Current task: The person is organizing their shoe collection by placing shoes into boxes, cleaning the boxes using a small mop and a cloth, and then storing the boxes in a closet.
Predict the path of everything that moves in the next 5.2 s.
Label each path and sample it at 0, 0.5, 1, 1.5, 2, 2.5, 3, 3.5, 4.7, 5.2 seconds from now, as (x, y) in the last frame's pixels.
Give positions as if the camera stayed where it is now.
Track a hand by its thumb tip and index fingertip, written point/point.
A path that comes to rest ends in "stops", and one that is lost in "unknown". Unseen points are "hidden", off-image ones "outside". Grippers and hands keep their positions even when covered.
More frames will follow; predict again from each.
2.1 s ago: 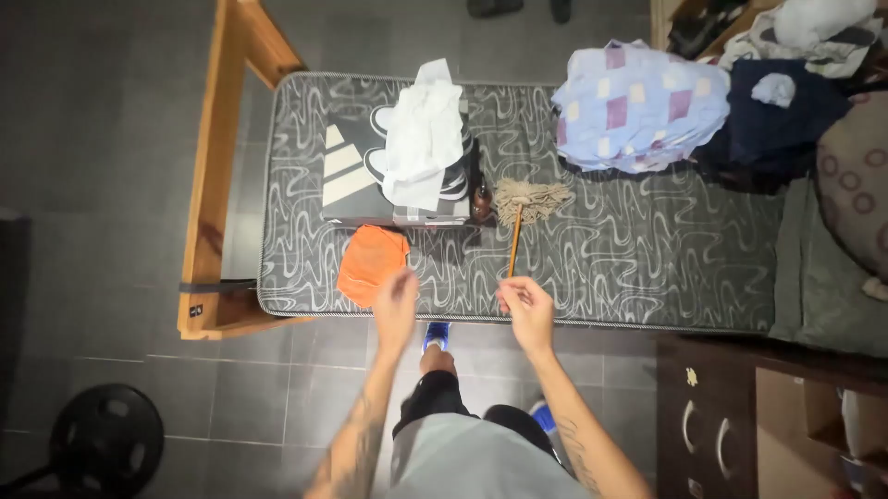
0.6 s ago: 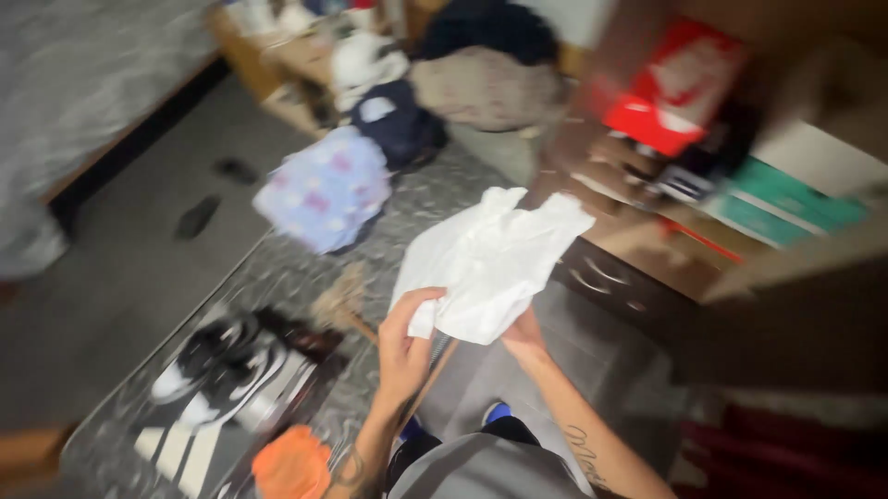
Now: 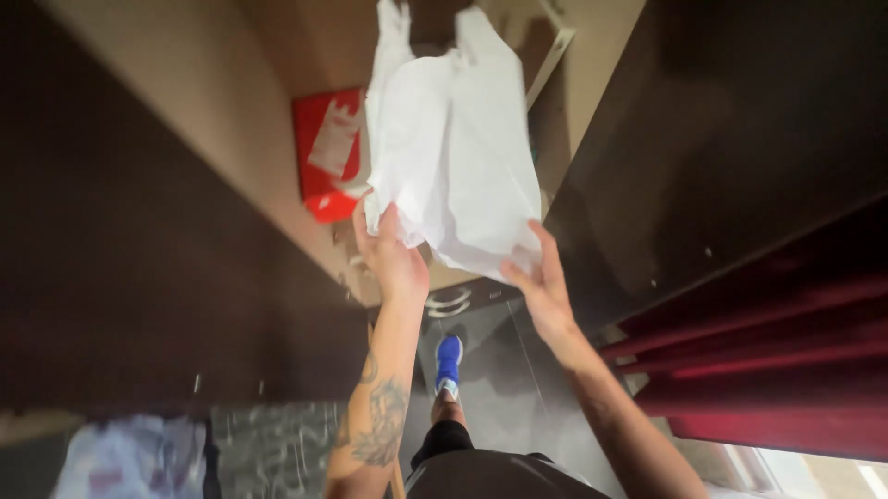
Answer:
white tissue paper: (451, 152) (465, 65) (452, 105) stops
black and white Nike sneaker: outside outside outside outside outside outside outside outside (456, 240) (436, 40)
left hand: (395, 205)/(372, 188) (453, 107)/(457, 71) (468, 155)/(480, 135) (401, 98)/(402, 92) (299, 341)/(298, 333) outside outside outside (477, 282)/(426, 243) (423, 91)/(411, 94)
right hand: (500, 260)/(529, 223) (480, 135)/(496, 107) (478, 122)/(483, 93) (503, 90)/(498, 82) (410, 242)/(399, 236) outside outside outside (498, 294)/(507, 290) (464, 58)/(491, 78)

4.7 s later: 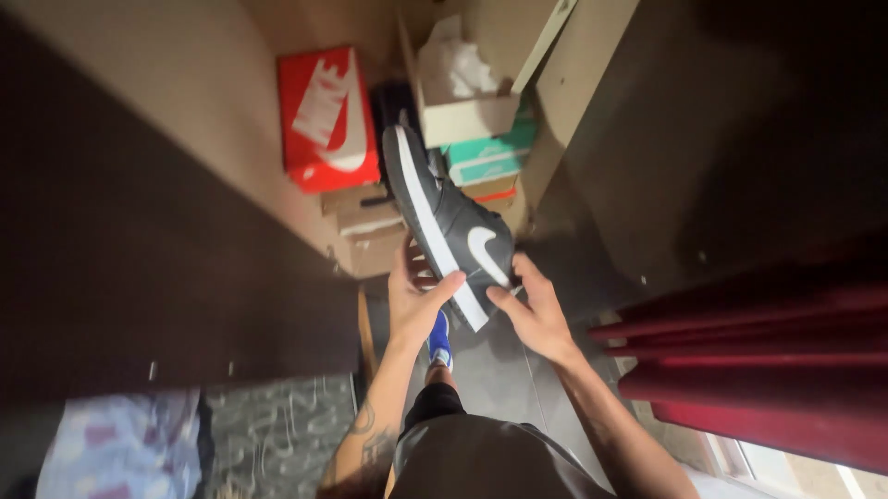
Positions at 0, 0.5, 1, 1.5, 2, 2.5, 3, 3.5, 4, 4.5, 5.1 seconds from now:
black and white Nike sneaker: (447, 229) (450, 23) (441, 75) (438, 84) (439, 73) stops
black and white Nike sneaker: outside outside outside outside outside outside outside outside outside outside (393, 281)
left hand: (468, 275)/(416, 227) (421, 52)/(409, 55) (440, 78)/(408, 74) (431, 98)/(407, 86) (368, 214)/(351, 203) outside outside outside outside outside (428, 352)/(415, 328)
right hand: (490, 287)/(500, 283) (469, 15)/(499, 39) (434, 46)/(450, 48) (448, 84)/(463, 79) (426, 196)/(428, 183) (304, 483)/(294, 474) outside outside outside outside (400, 398)/(433, 308)

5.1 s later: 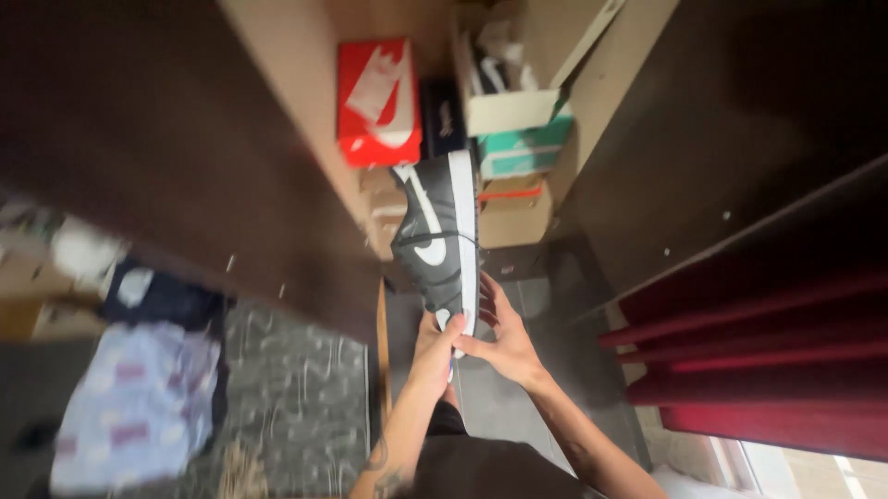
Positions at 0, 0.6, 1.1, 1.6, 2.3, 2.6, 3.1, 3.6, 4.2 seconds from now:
black and white Nike sneaker: (441, 243) (526, 33) (513, 35) outside hidden hidden hidden hidden hidden
cream Adidas shoebox: (511, 76) (511, 76) (511, 76) (520, 37) (525, 29) (520, 16) (515, 21) hidden hidden
left hand: (466, 312)/(454, 292) (476, 108)/(468, 100) (481, 83)/(464, 81) (491, 81)/(477, 78) (501, 77)/(487, 68) (488, 89)/(477, 83) (392, 225)/(391, 223) (320, 493)/(312, 487) outside
right hand: (444, 341)/(477, 270) (530, 56)/(544, 78) (512, 51)/(533, 50) (536, 41)/(562, 33) (508, 132)/(527, 83) (506, 113)/(530, 74) (478, 210)/(485, 186) (385, 372)/(369, 356) outside

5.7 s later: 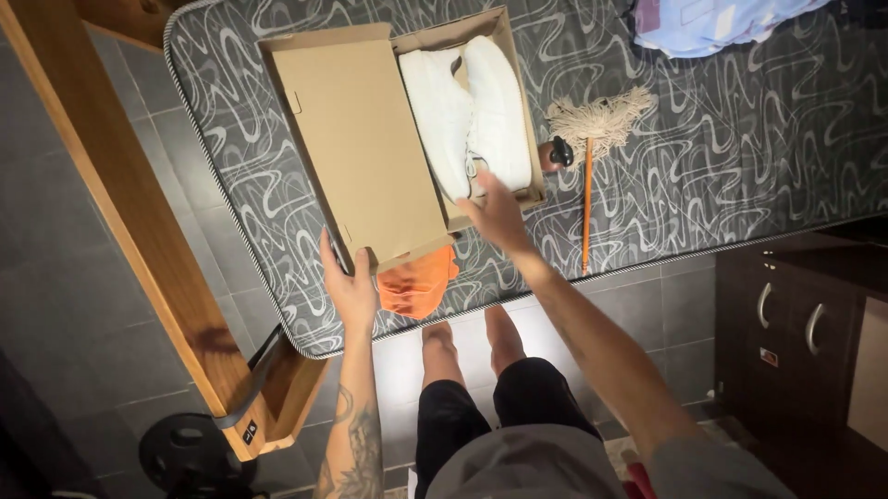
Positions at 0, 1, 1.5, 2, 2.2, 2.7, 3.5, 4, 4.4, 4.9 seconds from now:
grey Adidas shoebox: (437, 132) (471, 125) (497, 127) (477, 124) (482, 131) (478, 128) (484, 142) (451, 142) (431, 161) (416, 194)
white sneaker: (438, 122) (684, 214) (661, 192) (643, 200) stops
white sneaker: (498, 114) (498, 114) (498, 114) (498, 114) (504, 117) (727, 194) (709, 206) stops
left hand: (359, 251)/(318, 229) (490, 249)/(430, 203) (544, 229)/(510, 183) (516, 227)/(466, 187) (508, 233)/(457, 194) (508, 237)/(457, 198) (419, 248)/(389, 236) (446, 235)/(395, 214) (395, 240)/(393, 241) (411, 265)/(404, 277)
right hand: (450, 195)/(472, 172) (672, 288)/(710, 263) (636, 246)/(671, 225) (504, 216)/(501, 199) (490, 186)/(487, 185) (720, 261)/(718, 249) (619, 196)/(620, 198) (530, 215)/(526, 229) (543, 268)/(529, 271) (564, 219)/(564, 214)

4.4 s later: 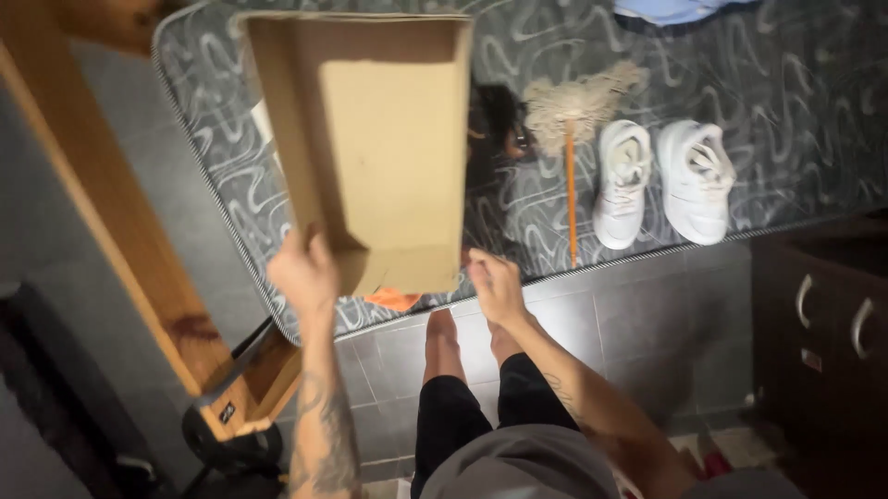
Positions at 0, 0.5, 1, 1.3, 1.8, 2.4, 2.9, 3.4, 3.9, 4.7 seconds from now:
grey Adidas shoebox: (372, 152) (362, 185) (444, 202) (632, 388) outside outside outside outside outside outside
small mop with orange handle: (573, 119) (557, 123) (752, 212) outside outside outside outside outside outside outside
left hand: (315, 234)/(314, 235) (341, 259)/(337, 271) (348, 286)/(346, 277) (490, 374)/(495, 361) outside outside outside outside outside outside
right hand: (475, 258)/(467, 262) (540, 205)/(541, 200) (680, 394)/(674, 369) outside outside outside outside outside outside outside

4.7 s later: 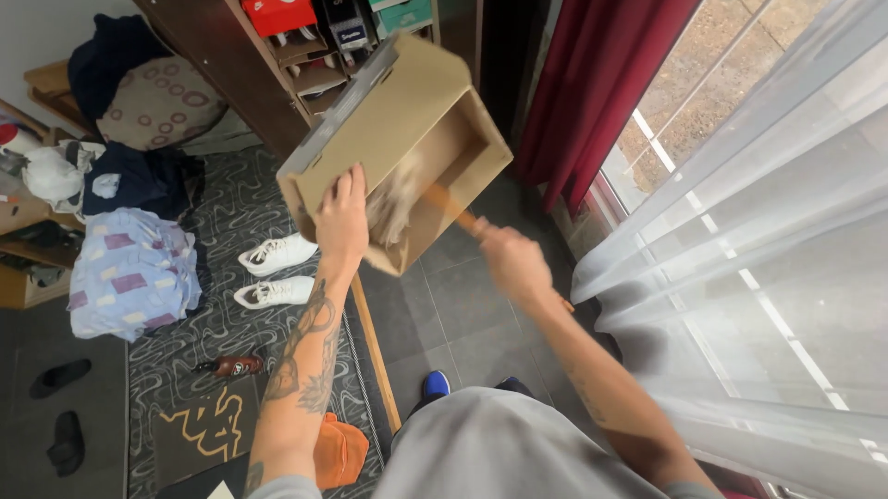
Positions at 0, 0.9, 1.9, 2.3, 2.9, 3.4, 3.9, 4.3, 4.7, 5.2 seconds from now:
grey Adidas shoebox: (395, 155) (430, 248) (419, 286) (429, 262) (331, 218) (362, 217) (367, 236) (310, 215) (325, 219) (374, 272)
small mop with orange handle: (409, 194) (516, 105) (405, 211) (431, 187) (443, 217) (434, 208) (363, 206) (422, 276) (448, 243) (367, 200)
left hand: (354, 193)/(354, 170) (399, 242)/(405, 227) (403, 256)/(392, 251) (398, 251)/(385, 242) (330, 232)/(325, 222) (338, 237)/(332, 230) (353, 247)/(345, 238) (312, 251)/(309, 241) (309, 249)/(304, 239) (344, 267)/(344, 266)
right hand: (489, 248)/(482, 235) (499, 258)/(533, 220) (456, 311)/(466, 297) (491, 273)/(491, 276) (522, 282)/(527, 289) (514, 256)/(517, 258) (475, 253)/(476, 251) (519, 287)/(524, 293) (529, 283)/(535, 292) (467, 249)/(467, 250)

